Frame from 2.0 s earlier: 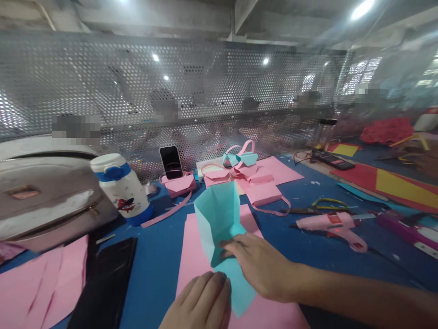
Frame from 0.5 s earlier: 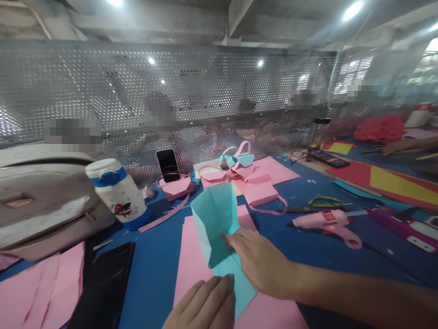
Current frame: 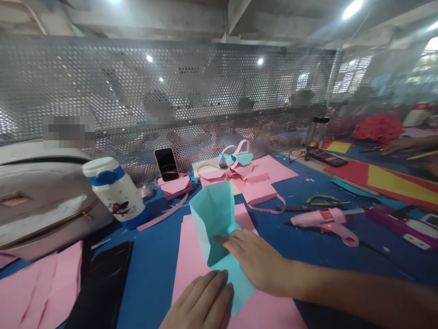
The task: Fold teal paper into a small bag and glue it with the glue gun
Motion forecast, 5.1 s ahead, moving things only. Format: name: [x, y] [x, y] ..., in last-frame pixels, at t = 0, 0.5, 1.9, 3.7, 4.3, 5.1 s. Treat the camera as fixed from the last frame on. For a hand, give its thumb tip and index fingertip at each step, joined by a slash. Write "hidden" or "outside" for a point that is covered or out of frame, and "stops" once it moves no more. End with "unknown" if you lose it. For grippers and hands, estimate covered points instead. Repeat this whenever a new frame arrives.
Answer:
teal folded paper: [220, 239] [220, 239] [222, 241] [219, 253] stops
left hand: [228, 311]/[233, 286] [226, 311]/[232, 286] [234, 325]/[256, 304] unknown
right hand: [235, 256]/[214, 241] [233, 256]/[213, 242] [240, 227]/[242, 216] [233, 265]/[226, 269] [234, 266]/[223, 272] [234, 264]/[223, 273]

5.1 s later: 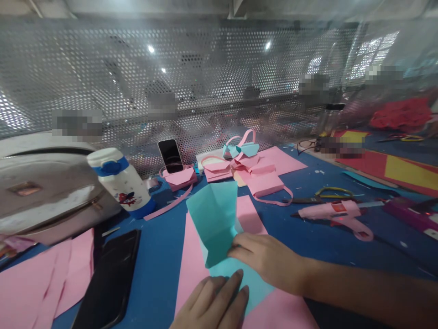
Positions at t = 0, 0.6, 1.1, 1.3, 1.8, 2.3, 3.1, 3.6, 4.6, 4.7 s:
right hand: [239, 254]/[228, 262] [239, 256]/[228, 262] [239, 259]/[229, 262] [239, 259]/[229, 262] [243, 255]/[228, 258] [240, 257]/[228, 263] [244, 256]/[228, 257] [242, 260]/[233, 265] [246, 268]/[232, 266] [246, 268]/[233, 266]

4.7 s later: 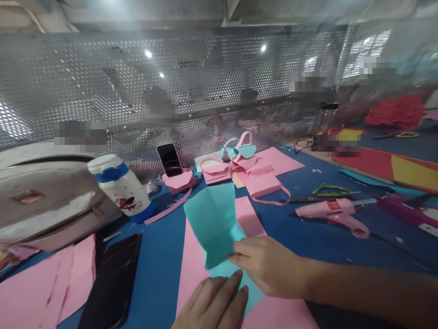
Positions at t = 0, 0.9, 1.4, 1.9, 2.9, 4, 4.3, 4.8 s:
teal folded paper: [221, 244] [221, 243] [220, 243] [225, 253] [234, 260] [201, 234] [202, 224] [201, 228]
left hand: [235, 308]/[244, 288] outside/[243, 295] [237, 322]/[244, 296] [202, 281]/[196, 254] [202, 261]/[200, 233] [191, 252]/[195, 258] [192, 246]/[193, 244] [193, 255]/[196, 251]
right hand: [245, 268]/[232, 267] [240, 274]/[222, 265] [239, 278]/[221, 269] [247, 233]/[255, 232] [238, 225]/[250, 226] [232, 277]/[230, 243] [214, 268]/[223, 255] [212, 273]/[220, 255]

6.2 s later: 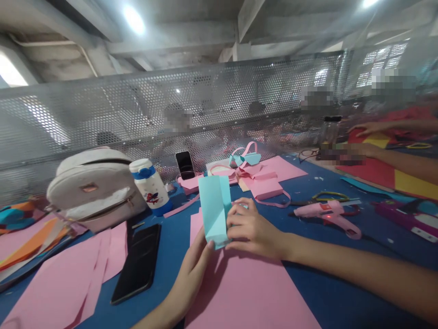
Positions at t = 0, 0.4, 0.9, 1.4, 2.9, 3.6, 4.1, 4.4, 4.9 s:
teal folded paper: [216, 212] [217, 216] [224, 214] [229, 211] [223, 211] [221, 210] [214, 217] [212, 222] [214, 225]
left hand: [214, 239]/[218, 224] [211, 238]/[215, 218] [216, 247]/[223, 222] [219, 245]/[236, 234] [226, 247]/[210, 210] [223, 242]/[197, 205] [214, 231]/[208, 212] [210, 227]/[210, 226] [206, 224]/[207, 214]
right hand: [223, 248]/[229, 244] [224, 248]/[229, 247] [224, 245]/[225, 241] [222, 238]/[224, 239] [226, 223]/[230, 226] [225, 230]/[227, 234] [232, 217]/[231, 224] [235, 222]/[234, 229] [237, 222]/[236, 229]

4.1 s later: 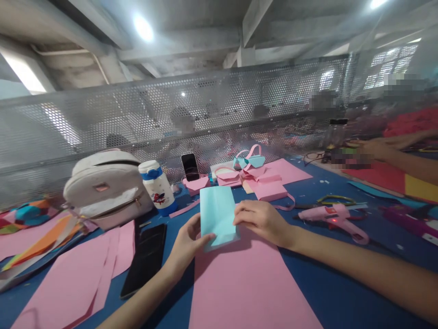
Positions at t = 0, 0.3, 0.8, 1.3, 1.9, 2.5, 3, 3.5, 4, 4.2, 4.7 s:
teal folded paper: [219, 218] [217, 222] [218, 225] [217, 233] [221, 228] [221, 224] [217, 217] [215, 221] [217, 227] stops
left hand: [218, 231]/[212, 212] [215, 227]/[214, 226] [211, 224]/[212, 214] [223, 281]/[226, 232] [221, 261]/[220, 215] [220, 252]/[213, 206] [216, 241]/[206, 206] [219, 255]/[219, 217] [213, 264]/[219, 227] [213, 262]/[219, 227] [213, 256]/[219, 234]
right hand: [236, 217]/[235, 225] [239, 223]/[238, 230] [242, 223]/[240, 229] [241, 229]/[240, 235] [244, 228]/[240, 232] [245, 227]/[240, 231] [239, 221]/[235, 219] [237, 225]/[243, 217] [235, 229]/[240, 230] stops

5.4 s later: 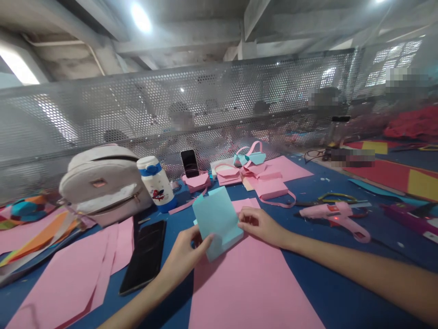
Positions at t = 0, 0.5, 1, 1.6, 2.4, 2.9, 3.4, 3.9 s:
teal folded paper: [218, 223] [218, 226] [222, 216] [223, 226] [227, 234] [222, 221] [225, 233] [229, 252]
left hand: [215, 232]/[209, 244] [217, 239]/[215, 231] [213, 237]/[210, 236] [230, 252]/[225, 223] [231, 243]/[226, 254] [230, 236]/[233, 234] [197, 211]/[191, 202] [222, 232]/[221, 230]
right hand: [236, 224]/[244, 227] [237, 223]/[245, 227] [243, 210]/[243, 209] [235, 240]/[234, 242] [233, 241]/[226, 245] [231, 233]/[234, 228] [241, 207]/[245, 213] [232, 233]/[237, 231]

